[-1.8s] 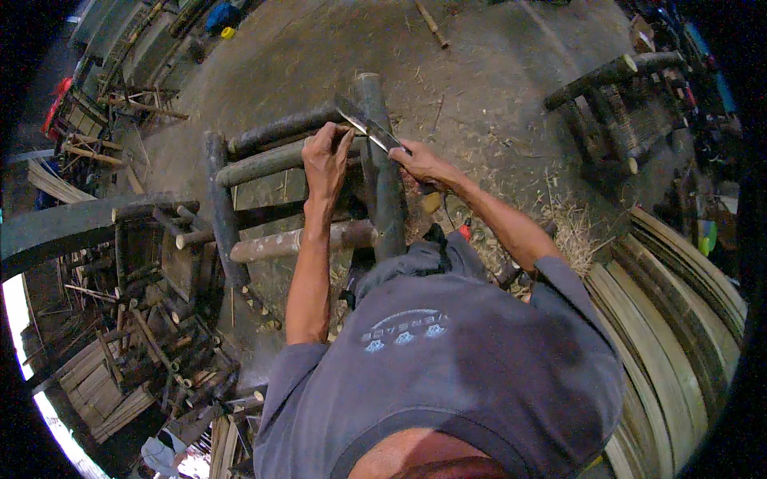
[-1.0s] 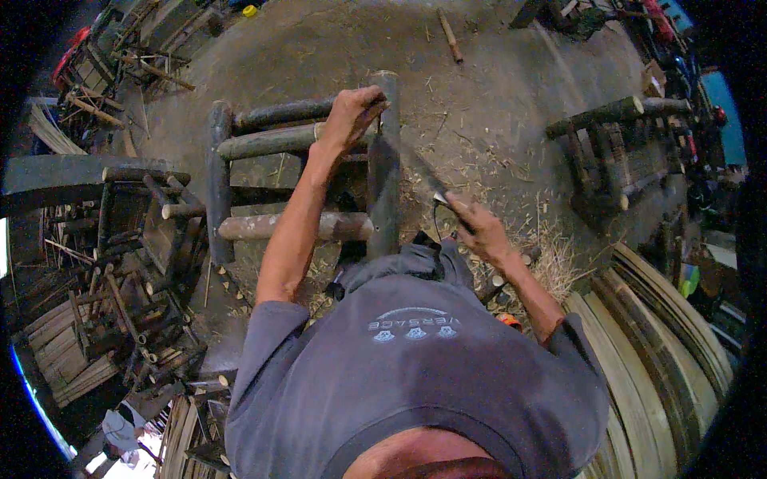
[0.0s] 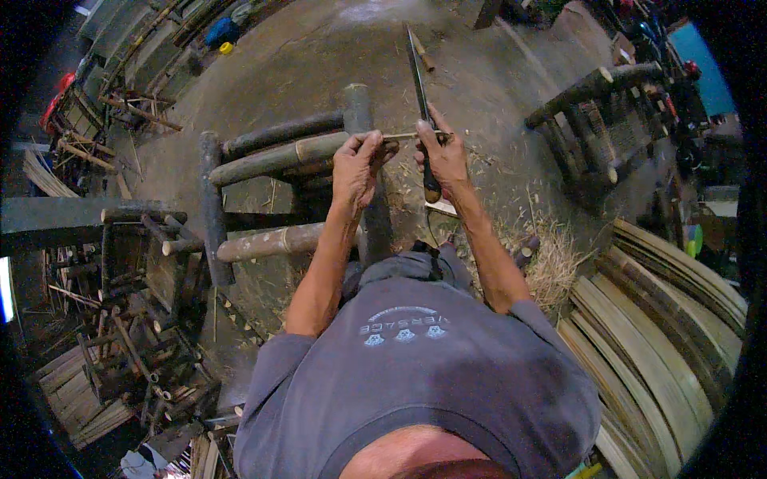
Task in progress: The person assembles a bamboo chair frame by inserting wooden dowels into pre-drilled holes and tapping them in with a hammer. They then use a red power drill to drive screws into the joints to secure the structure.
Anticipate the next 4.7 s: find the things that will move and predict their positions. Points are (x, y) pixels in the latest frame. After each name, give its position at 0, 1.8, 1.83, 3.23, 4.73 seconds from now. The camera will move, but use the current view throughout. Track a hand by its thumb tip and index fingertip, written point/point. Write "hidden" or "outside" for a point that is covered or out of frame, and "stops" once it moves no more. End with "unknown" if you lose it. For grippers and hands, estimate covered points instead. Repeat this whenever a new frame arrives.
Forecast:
machete with dark handle: (423, 108) (308, 225) (312, 221) (309, 187) (402, 96)
thin bamboo dowel stick: (395, 137) (313, 197) (314, 198) (312, 169) (314, 196)
left hand: (376, 132)/(379, 136) (302, 246)/(313, 235) (301, 248)/(314, 237) (311, 210)/(328, 213) (302, 235)/(326, 244)
right hand: (420, 126)/(427, 108) (362, 205)/(356, 195) (364, 201)/(358, 190) (368, 176)/(358, 164) (410, 114)/(411, 107)

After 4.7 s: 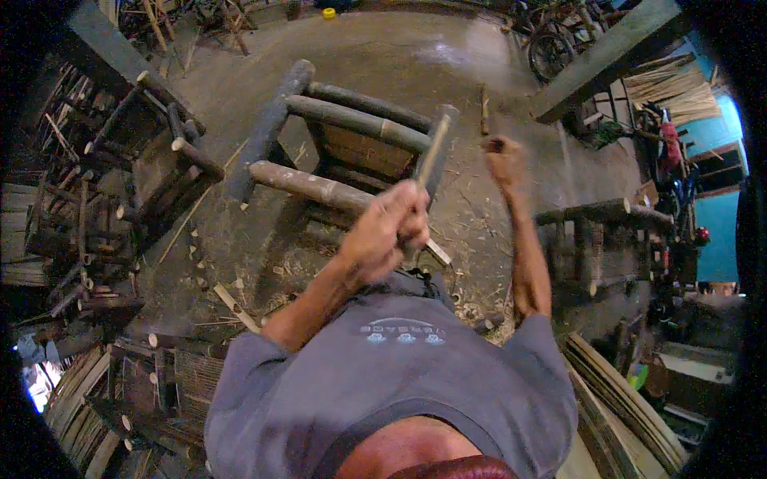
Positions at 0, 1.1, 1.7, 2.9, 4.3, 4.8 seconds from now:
machete with dark handle: (489, 134) (395, 158) (562, 165) (472, 256) (431, 229) (484, 277)
thin bamboo dowel stick: (433, 153) (414, 163) (347, 223) (399, 195) (408, 219) (408, 219)
left hand: (402, 177)/(414, 196) (403, 187)/(411, 199) (341, 233)/(352, 225) (404, 202)/(404, 196) (406, 239)/(395, 235) (406, 240)/(396, 239)
right hand: (488, 150)/(490, 146) (451, 177)/(453, 169) (534, 189)/(532, 197) (453, 296)/(477, 278) (444, 282)/(457, 272) (468, 274)/(486, 264)

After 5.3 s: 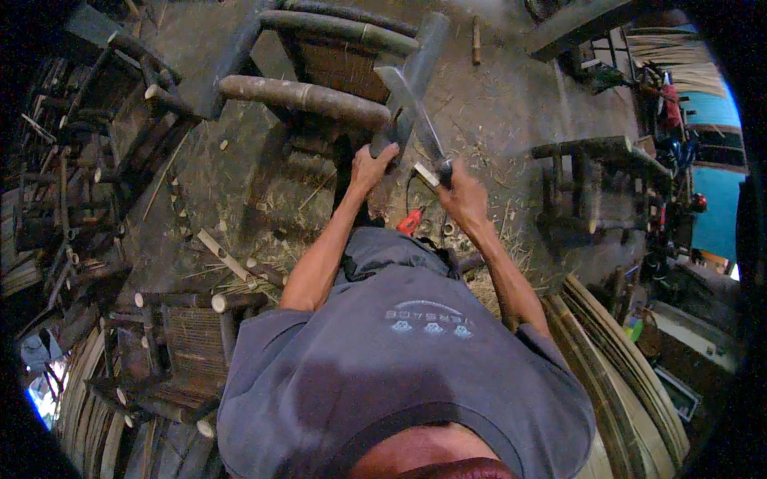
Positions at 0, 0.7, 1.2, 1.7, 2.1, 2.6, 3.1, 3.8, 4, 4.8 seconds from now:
machete with dark handle: (421, 122) (512, 87) (589, 140) (419, 124) (417, 117) (417, 98) (394, 126) (392, 127) (409, 117) (347, 143)
left hand: (396, 148)/(383, 149) (385, 149)/(372, 150) (388, 150)/(374, 153) (390, 149)/(376, 151) (365, 145)/(375, 154) (364, 146)/(373, 154) (363, 146)/(375, 153) (364, 146)/(371, 154) (368, 143)/(383, 156) (379, 144)/(402, 156)
right hand: (451, 173)/(469, 163) (467, 141)/(488, 127) (475, 144)/(499, 130) (437, 186)/(449, 173) (430, 147)/(428, 143) (412, 145)/(418, 135) (407, 150)/(409, 149) (417, 142)/(412, 149) (429, 144)/(431, 137) (375, 198)/(368, 166)

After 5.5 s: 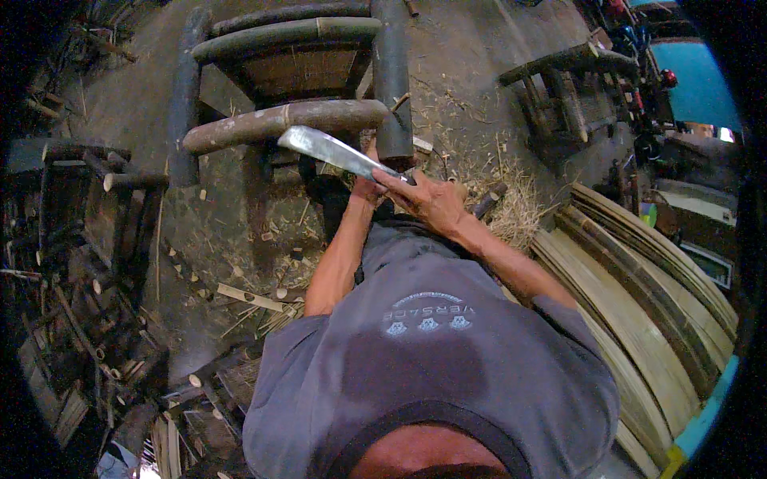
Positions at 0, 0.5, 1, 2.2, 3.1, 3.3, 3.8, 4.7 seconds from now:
machete with dark handle: (348, 158) (459, 118) (465, 200) (391, 150) (394, 140) hidden hidden hidden
bamboo chair frame: (294, 84) (294, 82) (286, 86) (335, 70) (321, 77) (290, 88) (272, 78) (242, 61)
left hand: (378, 135)/(399, 134) (381, 134)/(403, 133) (358, 151)/(362, 152) (401, 100)/(369, 65) (395, 103)/(372, 78) (401, 97)/(383, 77) (369, 161)/(344, 138) (209, 47)/(184, 45)
right hand: (414, 182)/(401, 161) (459, 146)/(462, 122) (471, 220)/(474, 213) (385, 170)/(384, 158) (386, 163)/(378, 166) (408, 131)/(384, 135) (376, 100)/(353, 113) outside

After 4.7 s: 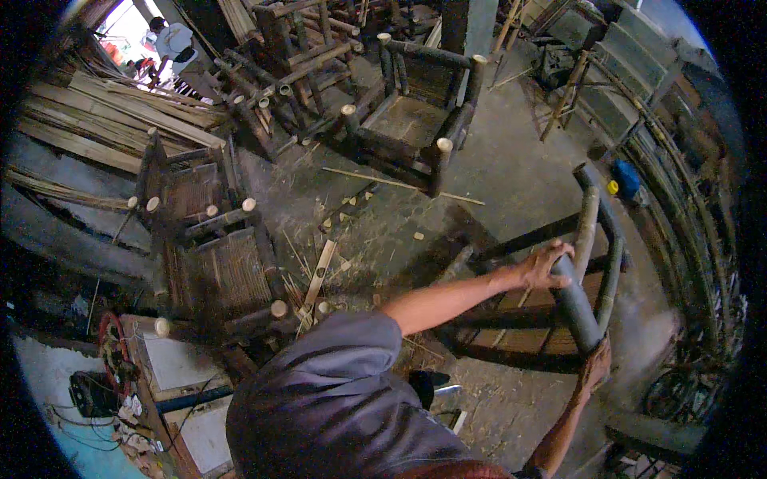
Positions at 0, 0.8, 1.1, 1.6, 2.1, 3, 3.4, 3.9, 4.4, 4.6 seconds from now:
bamboo chair frame: (545, 287) (553, 314) (563, 320) (539, 321) (535, 315) (502, 314) (495, 315) (515, 305) (531, 308) (526, 310)
left hand: (568, 286)/(571, 256) (617, 289)/(605, 274) (572, 311)/(586, 286) (536, 287)/(554, 280) (538, 296)/(554, 296) (500, 287)/(515, 268) (494, 290)/(505, 271) (518, 293)/(527, 276) (521, 298)/(531, 287) (519, 300)/(530, 287)
right hand: (602, 343)/(609, 334) (561, 362)/(582, 362) (569, 361)/(588, 366) (545, 384)/(560, 396) (528, 395)/(525, 412) (543, 395)/(538, 402) (542, 380)/(537, 387) (546, 373)/(540, 383) (546, 378)/(540, 387) (543, 380)/(538, 389)

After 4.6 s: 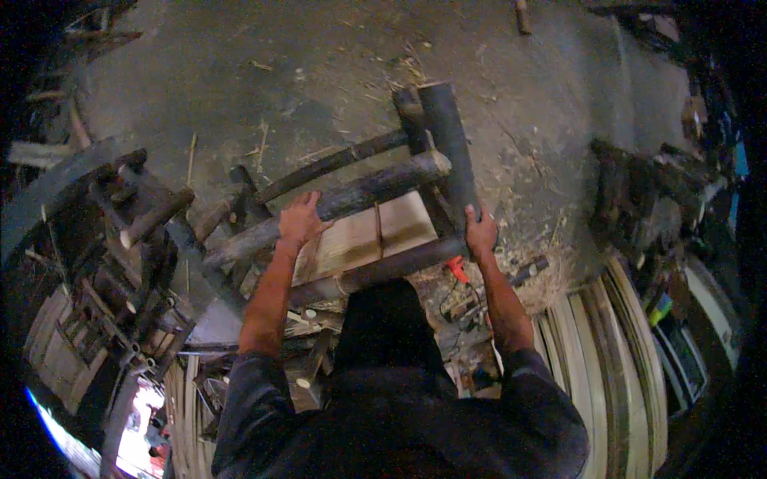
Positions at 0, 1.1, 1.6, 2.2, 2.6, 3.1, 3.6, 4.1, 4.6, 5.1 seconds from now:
bamboo chair frame: (348, 222) (339, 227) (336, 232) (334, 235) (334, 245) (335, 254) (366, 245) (379, 221) (379, 221) (358, 238)
wooden mallet: hidden hidden hidden hidden hidden hidden (429, 313) (429, 313) (408, 293) (436, 333)
left hand: (330, 223)/(315, 194) (338, 276)/(327, 251) (340, 282)/(324, 257) (396, 255)/(391, 233) (400, 252)/(398, 237) (393, 260)/(388, 237) (375, 261)/(374, 237) (359, 264)/(352, 240) (357, 266)/(355, 248) (380, 259)/(377, 233)
right hand: (469, 206)/(481, 200) (477, 263)/(488, 249) (434, 325)/(434, 321) (439, 320)/(440, 318) (451, 315)/(452, 310) (422, 318)/(422, 314) (423, 320)/(422, 318) (401, 303)/(405, 301) (388, 294)/(393, 293) (418, 333)/(421, 325)

